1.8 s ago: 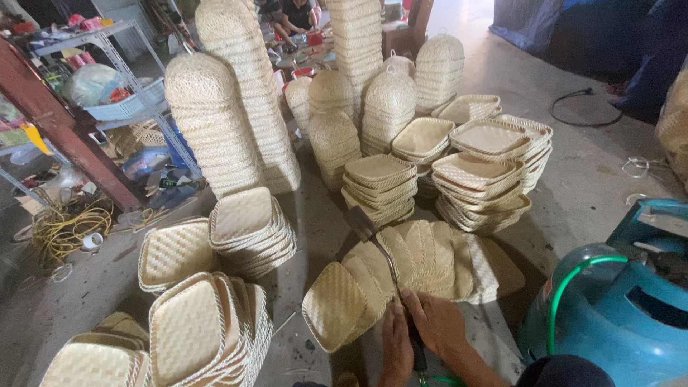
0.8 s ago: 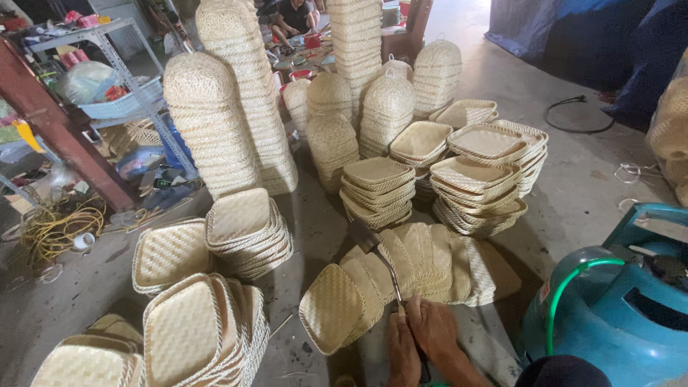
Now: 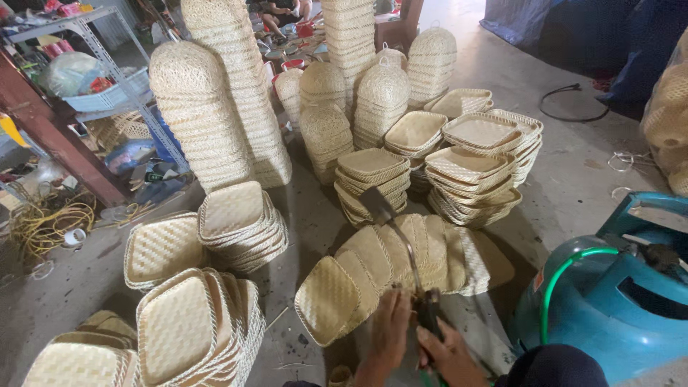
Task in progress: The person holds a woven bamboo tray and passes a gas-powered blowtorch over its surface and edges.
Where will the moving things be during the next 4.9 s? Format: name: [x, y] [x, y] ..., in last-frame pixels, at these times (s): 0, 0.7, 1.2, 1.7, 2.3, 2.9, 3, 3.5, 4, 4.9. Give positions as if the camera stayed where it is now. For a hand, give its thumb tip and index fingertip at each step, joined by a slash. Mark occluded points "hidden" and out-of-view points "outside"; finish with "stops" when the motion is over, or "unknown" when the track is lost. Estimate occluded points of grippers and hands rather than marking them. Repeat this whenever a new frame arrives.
gas blowtorch: [415, 271] [450, 263] [450, 269] [423, 285] [419, 290] [420, 293] [419, 292] [436, 283] [425, 297] [415, 300]
red lighter: hidden [371, 278] [359, 259] [335, 251] [325, 250] [323, 254] [325, 256] [297, 272] [296, 267] [309, 272]
left hand: [410, 305]/[409, 288] [379, 277]/[383, 280] [367, 257]/[371, 260] [345, 254]/[347, 250] [333, 250]/[335, 253] [328, 257]/[333, 253] [331, 258]/[336, 257] [263, 263]/[309, 266] [298, 259]/[307, 265] [286, 263]/[317, 271]
right hand: [420, 329]/[417, 330] [438, 301]/[444, 311] [441, 312]/[443, 319] [430, 335]/[431, 336] [430, 342]/[431, 343] [434, 343]/[431, 343] [433, 345]/[432, 346] [447, 336]/[445, 335] [438, 343]/[442, 347] [432, 341]/[439, 349]

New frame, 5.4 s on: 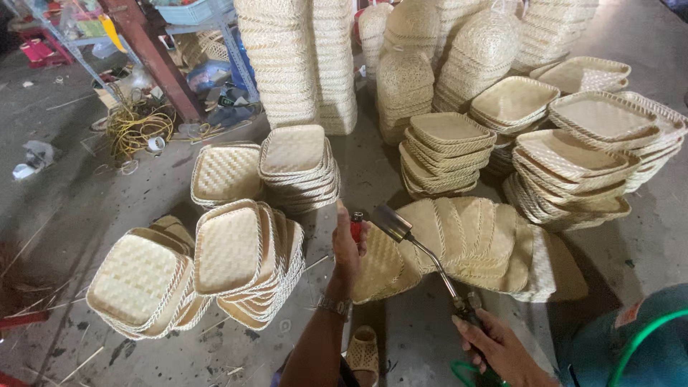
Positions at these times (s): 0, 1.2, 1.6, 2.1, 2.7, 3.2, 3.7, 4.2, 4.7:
gas blowtorch: [445, 279] [445, 287] [445, 284] [443, 285] [445, 284] [445, 286] [446, 284] [447, 284] [462, 276]
red lighter: [356, 226] [355, 226] [361, 230] [370, 228] [372, 226] [376, 226] [375, 222] [376, 223] [376, 234]
left hand: [340, 213]/[366, 228] [339, 211]/[363, 227] [357, 209]/[365, 230] [363, 208]/[369, 223] [361, 204]/[375, 217] [371, 205]/[378, 222] [364, 209]/[375, 224] [363, 208]/[377, 224] [363, 217]/[378, 236]

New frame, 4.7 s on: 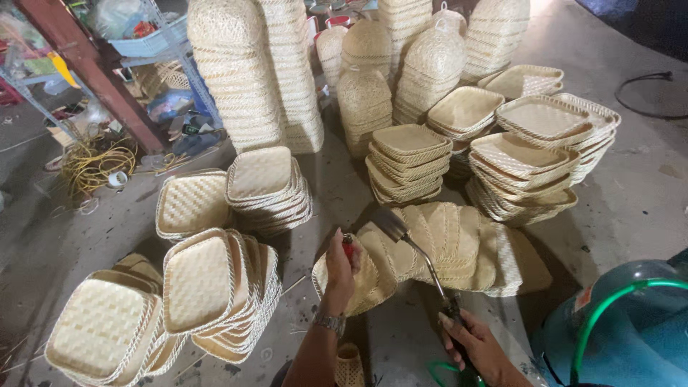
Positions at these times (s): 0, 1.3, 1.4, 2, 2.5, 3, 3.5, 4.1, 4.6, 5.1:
gas blowtorch: [435, 279] [450, 268] [469, 265] [491, 259] [526, 247] [459, 261] [410, 281] [405, 281] [410, 285] [420, 292]
red lighter: [348, 247] [369, 254] [390, 272] outside outside hidden hidden hidden hidden hidden
left hand: [336, 232]/[352, 249] [375, 250]/[378, 265] [402, 272]/[401, 283] outside outside [490, 310]/[482, 288] [447, 333]/[436, 311] [441, 331]/[429, 309] [445, 336]/[434, 310] [457, 350]/[444, 318]
right hand: [446, 319]/[447, 331] [455, 309]/[459, 325] [468, 301]/[469, 313] [498, 301]/[495, 293] [508, 306]/[507, 299] [458, 323]/[458, 316] [424, 344]/[425, 335] [424, 348]/[425, 339] [430, 354]/[431, 341] [437, 362]/[440, 352]

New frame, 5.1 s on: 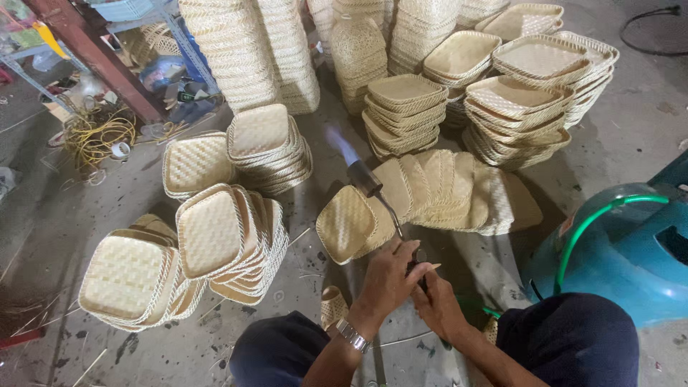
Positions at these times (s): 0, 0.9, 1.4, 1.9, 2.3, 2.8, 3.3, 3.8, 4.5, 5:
left hand: [427, 268]/[416, 243] [425, 266]/[416, 247] [428, 265]/[421, 245] [430, 266]/[422, 248] [428, 266]/[421, 247] [426, 264]/[419, 246] [424, 261]/[417, 244] [421, 259]/[414, 243] [422, 260]/[413, 242] [296, 209]/[296, 201]
right hand: [414, 286]/[417, 278] [410, 285]/[417, 282] [415, 284]/[421, 279] [417, 286]/[421, 278] [415, 284]/[421, 283] [414, 282]/[418, 274] [414, 279]/[418, 272] [413, 278]/[416, 267] [411, 278]/[415, 272] [409, 269]/[415, 255]

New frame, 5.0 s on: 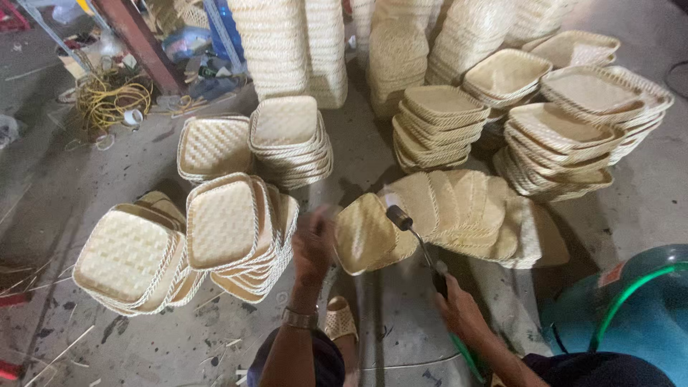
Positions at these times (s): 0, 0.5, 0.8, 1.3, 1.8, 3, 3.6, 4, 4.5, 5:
gas blowtorch: [425, 252] [391, 221] [388, 219] [353, 237] [374, 285] [433, 284] [466, 249] [491, 269] [491, 253] [546, 212]
square woven bamboo tray: [363, 232] [363, 232] [363, 232] [363, 232] [363, 232] [355, 229] [349, 199] [361, 201] [372, 221] [409, 231]
left hand: [329, 216]/[329, 207] [299, 212]/[297, 204] [300, 210]/[297, 203] [302, 210]/[298, 203] [301, 216]/[299, 210] [360, 270]/[354, 270] [311, 222]/[315, 230] [313, 217]/[315, 222] [322, 217]/[317, 225] [357, 257]/[357, 260]
right hand: [435, 294]/[442, 280] [394, 247]/[398, 244] [383, 238]/[389, 241] [356, 253]/[361, 257] [383, 308]/[386, 305] [453, 313]/[455, 298] [485, 297]/[485, 279] [518, 316]/[510, 315] [511, 306]/[508, 305] [507, 268]/[514, 277]

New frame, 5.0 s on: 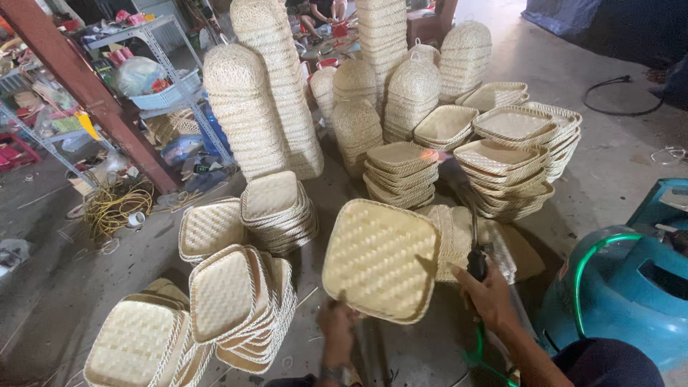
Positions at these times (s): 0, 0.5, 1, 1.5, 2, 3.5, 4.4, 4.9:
gas blowtorch: [474, 221] [466, 197] [449, 218] [423, 301] [432, 287] [406, 267] [422, 225] [425, 251]
square woven bamboo tray: [382, 260] [418, 276] [406, 300] [320, 242] [311, 250] [350, 263] [399, 303] [376, 292]
left hand: [345, 294]/[347, 298] [364, 285]/[338, 269] [351, 275]/[355, 281] [287, 272]/[291, 272] [269, 277]/[275, 268] [301, 274]/[303, 265] [395, 279]/[397, 281] [361, 283]/[362, 275]
right hand: [458, 272]/[468, 279] [464, 259]/[477, 248] [470, 267]/[469, 254] [455, 338]/[459, 329] [461, 317]/[468, 320] [443, 298]/[438, 290] [417, 288]/[430, 280] [445, 287]/[446, 287]

